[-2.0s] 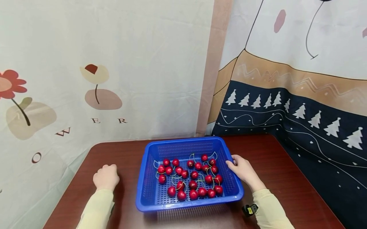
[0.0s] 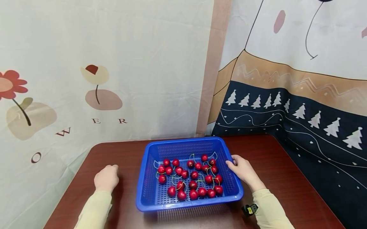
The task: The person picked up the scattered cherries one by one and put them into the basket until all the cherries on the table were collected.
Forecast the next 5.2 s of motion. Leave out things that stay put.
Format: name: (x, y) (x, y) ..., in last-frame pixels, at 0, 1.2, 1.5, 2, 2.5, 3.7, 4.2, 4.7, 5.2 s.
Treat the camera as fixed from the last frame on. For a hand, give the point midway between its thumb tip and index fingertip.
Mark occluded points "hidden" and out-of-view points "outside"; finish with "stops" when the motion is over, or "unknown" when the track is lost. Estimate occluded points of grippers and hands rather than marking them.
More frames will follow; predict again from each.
pair of red cherries: hidden (108, 168) (107, 168) (112, 166) (118, 163) (158, 159) (164, 183) (162, 189) (162, 195)
left hand: (109, 176) (111, 176) (111, 177) (108, 176) (107, 170) (141, 163) (151, 182) (153, 190) (156, 192)

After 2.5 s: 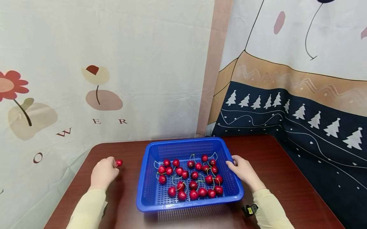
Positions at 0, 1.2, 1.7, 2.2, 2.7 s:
pair of red cherries: (118, 163) (158, 159) (164, 183) (162, 190) (162, 196)
left hand: (108, 170) (141, 163) (151, 182) (153, 190) (156, 192)

